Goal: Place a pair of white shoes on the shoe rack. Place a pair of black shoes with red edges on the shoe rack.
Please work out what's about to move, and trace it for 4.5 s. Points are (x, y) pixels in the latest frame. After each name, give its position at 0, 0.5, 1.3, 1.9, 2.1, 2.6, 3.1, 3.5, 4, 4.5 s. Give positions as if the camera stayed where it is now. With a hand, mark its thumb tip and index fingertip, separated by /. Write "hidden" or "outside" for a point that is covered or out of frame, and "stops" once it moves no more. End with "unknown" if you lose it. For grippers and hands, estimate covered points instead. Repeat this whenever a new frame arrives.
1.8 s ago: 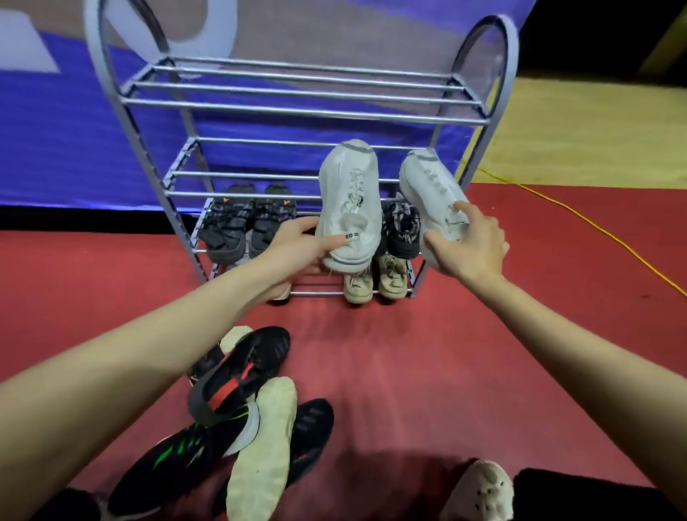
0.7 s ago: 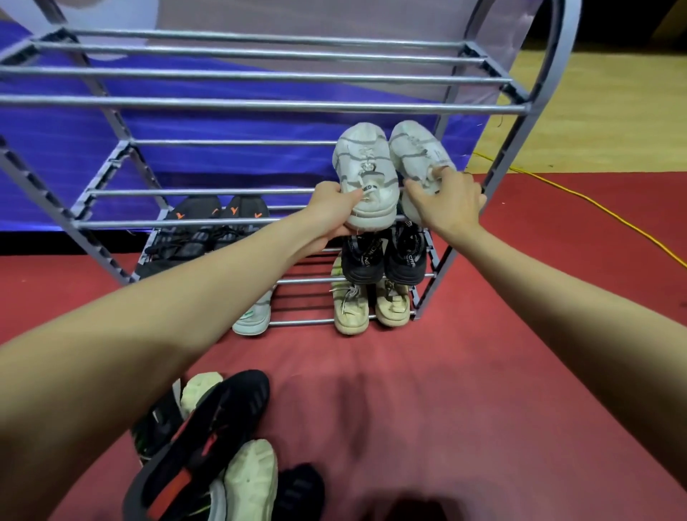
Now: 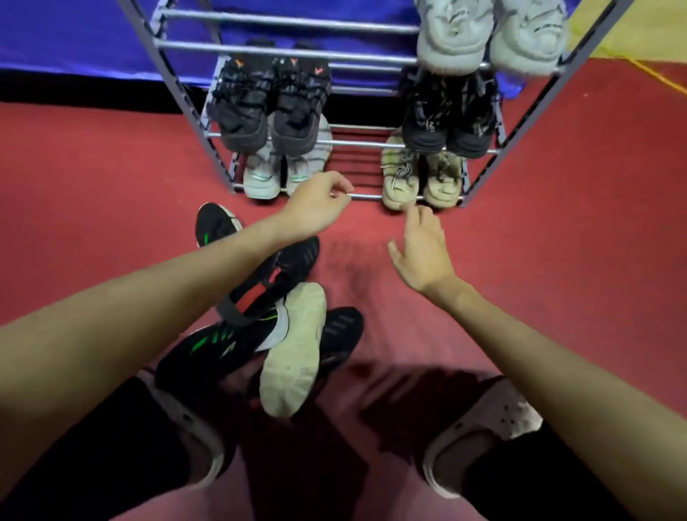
black shoe with red trim: (270, 280) (274, 272) (265, 271) (281, 293) (271, 285) (259, 296) (264, 281) (258, 156) outside outside
black shoe with red trim: (333, 342) (333, 342) (333, 342) (333, 342) (321, 352) (329, 345) (373, 300) (415, 189) (338, 22) outside
beige shoe with blue trim: (293, 349) (293, 349) (336, 320) (392, 324) stops
left hand: (344, 197)/(352, 197) (258, 302)/(222, 281) (234, 298)/(225, 298) (246, 326)/(240, 320) (232, 328)/(222, 318) (216, 345)/(208, 331) (210, 329)/(201, 315) (177, 246)/(192, 235) (152, 41)/(150, 34) (193, 9)/(195, 15)
right hand: (392, 241)/(404, 208) (322, 335)/(330, 317) (315, 318)/(327, 315) (357, 353)/(370, 337) (300, 369)/(335, 366) (299, 374)/(312, 385) (378, 308)/(391, 303) (448, 220)/(455, 202) (360, 15)/(369, 14) outside

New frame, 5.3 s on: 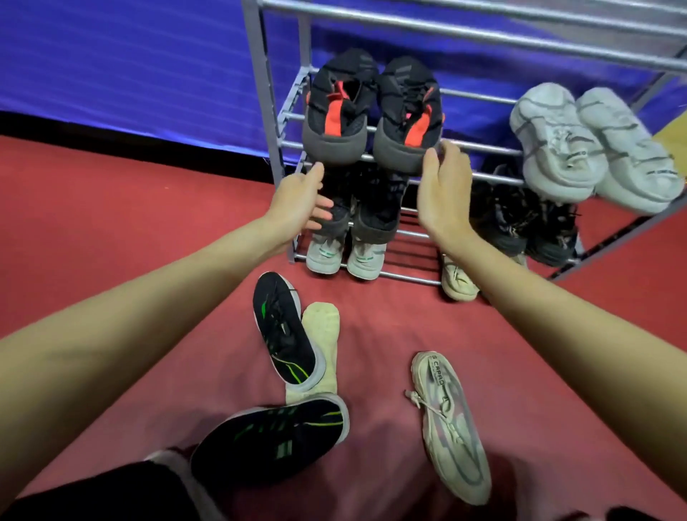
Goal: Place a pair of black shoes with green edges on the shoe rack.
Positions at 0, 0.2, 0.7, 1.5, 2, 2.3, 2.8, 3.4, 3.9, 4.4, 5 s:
black shoe with green trim: (270, 441) (270, 441) (272, 443) (341, 370) (385, 354) (381, 364) (394, 367) outside outside outside outside
black shoe with green trim: (288, 330) (288, 330) (288, 330) (288, 330) (287, 335) (288, 334) (286, 346) (356, 398) outside outside outside
left hand: (321, 168)/(327, 189) (312, 256)/(318, 253) (270, 387)/(273, 385) (221, 374)/(218, 369) (300, 358)/(294, 378) (313, 359)/(297, 376) (279, 349)/(290, 345) (275, 422)/(287, 491) (356, 31)/(363, 54) outside outside
right hand: (431, 150)/(428, 151) (405, 255)/(410, 236) (322, 422)/(333, 393) (393, 372)/(406, 383) (412, 381)/(407, 385) (405, 386)/(400, 390) (417, 379)/(411, 388) outside outside outside outside/(474, 10)

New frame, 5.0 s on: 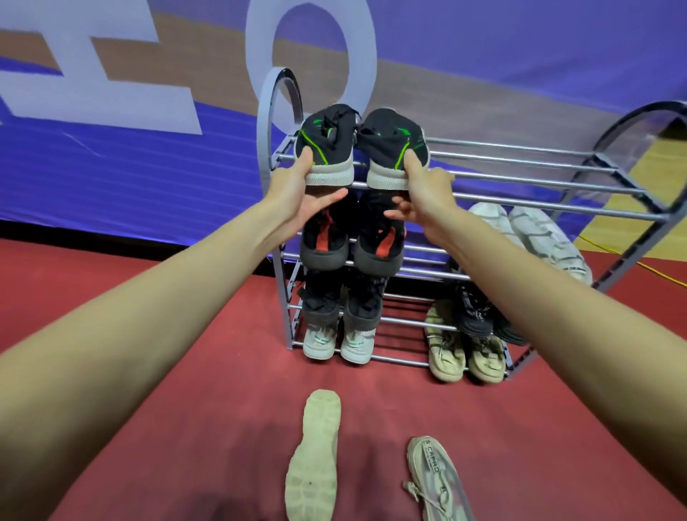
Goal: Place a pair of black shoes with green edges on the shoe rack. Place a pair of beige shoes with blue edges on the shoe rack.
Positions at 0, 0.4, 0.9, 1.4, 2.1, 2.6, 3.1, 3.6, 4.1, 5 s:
beige shoe with blue trim: (439, 483) (439, 483) (439, 483) (439, 483) (439, 483) (439, 483) (450, 518) (454, 494) (429, 502) (478, 471)
beige shoe with blue trim: (313, 457) (313, 457) (313, 457) (316, 442) (361, 469) (413, 444) (384, 453) (362, 450) (359, 469) (373, 433)
left hand: (315, 152)/(332, 162) (305, 174)/(314, 191) (322, 406)/(314, 394) (350, 514)/(302, 462) (361, 450)/(360, 482) (385, 477)/(376, 494) outside/(374, 518) (348, 519)/(353, 507) outside (359, 493)/(370, 496)
right hand: (406, 152)/(410, 176) (399, 176)/(407, 188) (397, 444)/(406, 458) outside/(411, 494) (401, 495)/(398, 424) (417, 474)/(412, 459) (428, 483)/(441, 475) outside/(434, 463) outside/(416, 499) (463, 492)/(498, 490)

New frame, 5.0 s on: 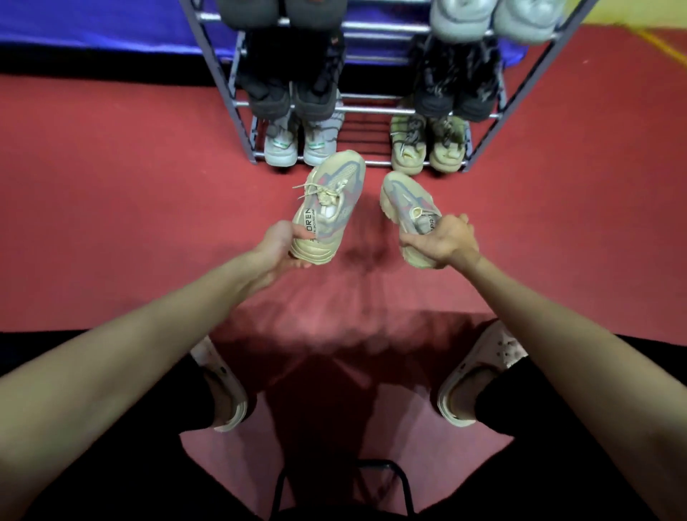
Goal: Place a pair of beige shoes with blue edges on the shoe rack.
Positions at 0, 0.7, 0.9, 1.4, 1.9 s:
beige shoe with blue trim: (413, 218) hidden hidden outside outside
beige shoe with blue trim: (327, 206) outside outside outside outside
left hand: (311, 238)/(319, 239) outside outside outside outside
right hand: (399, 233)/(430, 235) outside outside outside outside

